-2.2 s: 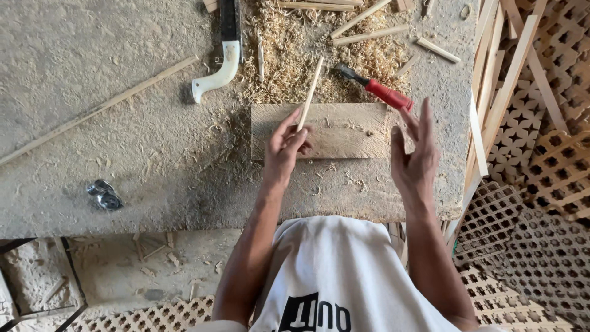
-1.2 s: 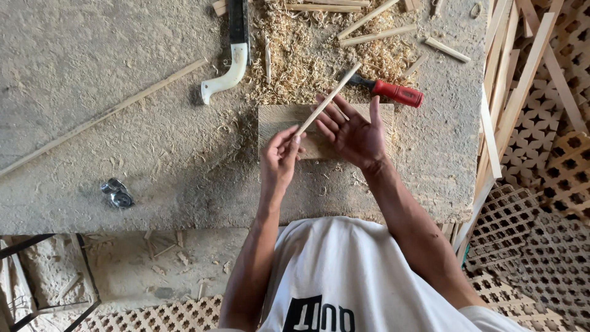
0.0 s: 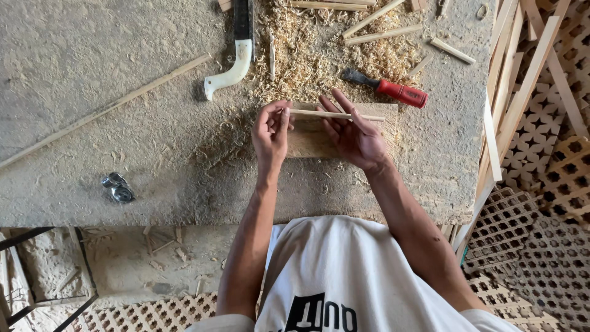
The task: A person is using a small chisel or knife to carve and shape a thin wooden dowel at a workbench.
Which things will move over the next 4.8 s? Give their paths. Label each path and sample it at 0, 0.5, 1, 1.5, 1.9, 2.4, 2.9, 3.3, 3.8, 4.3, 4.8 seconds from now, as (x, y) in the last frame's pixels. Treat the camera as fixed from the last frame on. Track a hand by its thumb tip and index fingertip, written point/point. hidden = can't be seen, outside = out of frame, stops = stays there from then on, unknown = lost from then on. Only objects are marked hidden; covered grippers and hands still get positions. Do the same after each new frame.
thin wooden dowel: (336, 115) (337, 104) (338, 104) (338, 103) (333, 108) (334, 113) (332, 120) (343, 119) (346, 110) (347, 118) (347, 115)
thin wooden dowel: hidden hidden outside outside (341, 71) (336, 99) (341, 104) (348, 108) (355, 100) stops
thin wooden dowel: (329, 6) (329, 6) (329, 6) (329, 6) (329, 6) (329, 6) (329, 6) (329, 6) (329, 6) (329, 6) (324, 26)
left hand: (286, 112)/(286, 104) (286, 88)/(293, 85) (289, 9)/outside (293, 18)/(298, 20) (281, 91)/(287, 87) (281, 112)/(289, 117) (315, 126)/(307, 112) (323, 117)/(318, 111) (270, 91)/(268, 84) (291, 28)/(299, 9) (303, 40)/(299, 40)
right hand: (353, 109)/(334, 91) (368, 101)/(340, 88) (365, 101)/(341, 95) (367, 97)/(338, 92) (365, 98)/(333, 91) (364, 99)/(334, 91) (354, 105)/(334, 92) (356, 105)/(339, 96) (369, 93)/(351, 89) (371, 91)/(346, 85) (371, 88)/(347, 84)

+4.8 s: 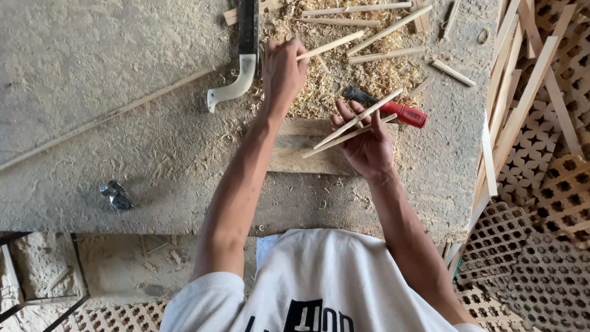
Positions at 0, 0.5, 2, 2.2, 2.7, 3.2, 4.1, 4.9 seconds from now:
thin wooden dowel: (350, 136) (352, 136) (354, 140) (353, 139) (355, 143) (357, 145) (354, 151) hidden
thin wooden dowel: (358, 119) (361, 117) (361, 122) (360, 122) (365, 128) (370, 130) (370, 134) hidden
thin wooden dowel: (330, 45) (357, 109) (357, 118) (356, 117) (361, 122) (365, 125) hidden hidden
thin wooden dowel: (390, 30) (390, 30) (375, 50) (359, 74) (359, 117) (363, 121) hidden hidden
thin wooden dowel: (357, 9) (357, 9) (357, 9) (357, 9) (357, 9) (365, 11) (337, 20) (365, 101)
thin wooden dowel: (340, 21) (340, 21) (340, 21) (340, 21) (340, 21) (340, 21) (334, 43) (357, 116)
left hand: (308, 57)/(304, 57) (327, 124)/(328, 122) (336, 76)/(333, 83) (322, 112)/(316, 113) (324, 138)/(322, 136) (326, 36)/(329, 15) (315, 62)/(313, 61) (331, 129)/(332, 122)
right hand: (375, 111)/(351, 105) (375, 112)/(350, 100) (372, 112)/(348, 100) (372, 112)/(349, 99) (376, 118)/(352, 103) (384, 117)/(354, 104) (367, 125)/(357, 117) (358, 124)/(353, 98)

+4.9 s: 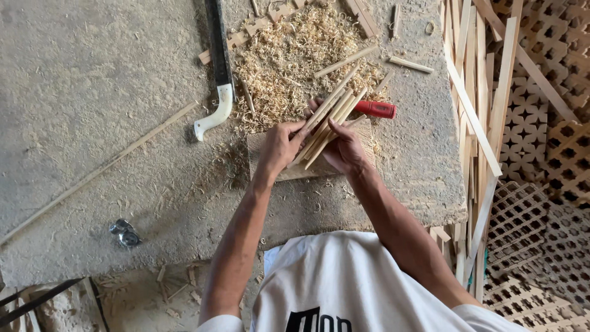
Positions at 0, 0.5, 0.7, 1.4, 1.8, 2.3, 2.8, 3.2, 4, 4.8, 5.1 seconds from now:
thin wooden dowel: (330, 99) (323, 108) (309, 107) hidden hidden hidden hidden hidden hidden hidden hidden
thin wooden dowel: (346, 61) (346, 61) (346, 61) (346, 61) (346, 61) (346, 61) (346, 61) (346, 61) (346, 61) (349, 72) (327, 92)
bundle of wooden dowels: (327, 124) (327, 127) (320, 126) (306, 126) (298, 125) (297, 122) (310, 124) (318, 124) (286, 115) stops
left hand: (305, 129)/(306, 123) (320, 148)/(311, 150) (324, 156)/(316, 158) (319, 156)/(315, 154) (317, 149)/(314, 149) (328, 150)/(320, 148) (323, 169)/(316, 165) (330, 163)/(321, 161) (317, 135)/(310, 126) (303, 139)/(271, 136) (303, 140)/(302, 132)
right hand: (326, 119)/(319, 98) (321, 124)/(317, 110) (315, 110)/(297, 102) (332, 118)/(326, 126) (335, 112)/(314, 102) (317, 128)/(308, 115) (315, 128)/(306, 125) (305, 135)/(307, 133) (306, 92)/(303, 96) (336, 76)/(335, 75) (337, 104)/(331, 97)

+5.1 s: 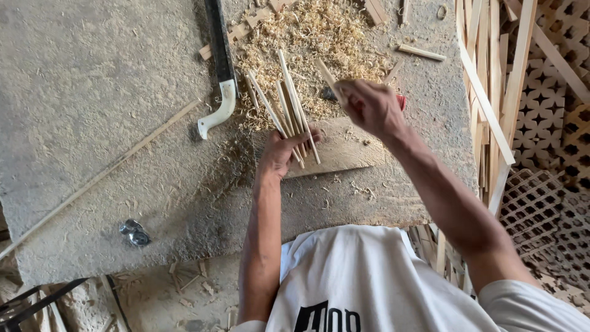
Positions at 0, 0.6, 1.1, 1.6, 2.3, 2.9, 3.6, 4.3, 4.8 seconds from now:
thin wooden dowel: (334, 85) (301, 107) (313, 114) (311, 114) hidden hidden hidden hidden hidden
bundle of wooden dowels: (289, 113) (285, 111) (291, 113) (292, 111) (283, 27) (289, 34) hidden hidden hidden
thin wooden dowel: hidden hidden hidden hidden hidden (284, 51) (282, 27) (310, 77) (310, 77)
thin wooden dowel: hidden hidden hidden hidden hidden (262, 36) (262, 36) (258, 41) (274, 63)
left hand: (310, 136)/(308, 128) (313, 138)/(306, 132) (303, 143)/(295, 132) (312, 145)/(302, 136) (291, 46)/(274, 34) (259, 65)/(258, 38) (273, 48)/(273, 49) (291, 51)/(284, 48) (299, 50)/(291, 47)
right hand: (345, 98)/(338, 91) (315, 145)/(312, 135) (319, 144)/(319, 127) (321, 141)/(322, 123) (326, 137)/(320, 131) (322, 140)/(316, 137) (321, 140)/(317, 136) (323, 138)/(317, 134) (326, 137)/(319, 133)

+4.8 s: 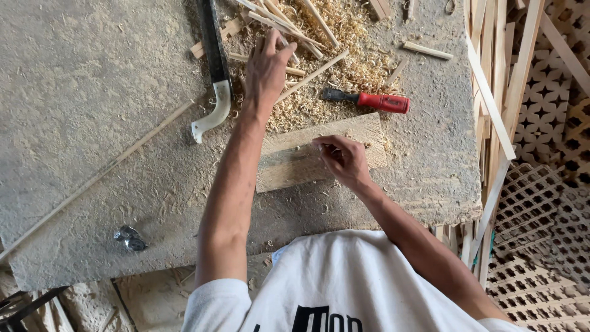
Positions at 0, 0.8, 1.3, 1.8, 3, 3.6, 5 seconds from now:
red-handled chisel: (367, 100) (367, 100) (365, 100) (339, 123) (298, 162) (307, 153) (315, 147)
thin wooden dowel: (281, 40) (288, 113) (295, 131) (310, 132) (319, 118) (322, 123) (320, 124)
left hand: (294, 53)/(285, 49) (284, 149)/(281, 149) (291, 157)/(289, 155) (312, 154)/(307, 144) (303, 179)/(298, 169) (311, 154)/(298, 132) (314, 142)/(312, 127)
right hand: (323, 147)/(316, 143) (384, 113)/(386, 103) (391, 120)/(396, 100) (353, 145)/(360, 129) (329, 143)/(325, 125) (337, 140)/(328, 125) (326, 138)/(319, 122)

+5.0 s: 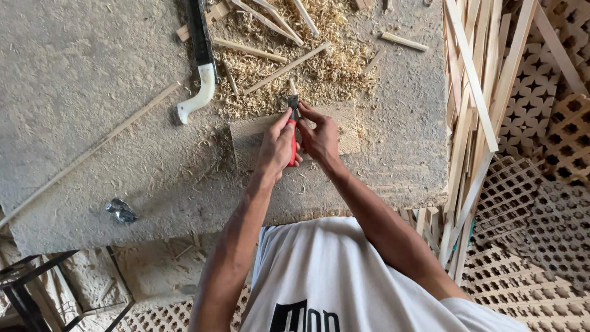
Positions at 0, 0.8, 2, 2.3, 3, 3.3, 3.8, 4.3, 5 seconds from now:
red-handled chisel: (293, 130) (292, 130) (295, 120) (297, 118) (299, 117) (295, 113) (289, 120) (294, 113) (292, 119)
left hand: (290, 125)/(289, 111) (289, 125)/(290, 110) (292, 115)/(291, 102) (294, 115)/(293, 101) (299, 115)/(298, 101) (300, 116)/(296, 98) (286, 114)/(287, 101) (293, 112)/(294, 99) (288, 114)/(288, 102)

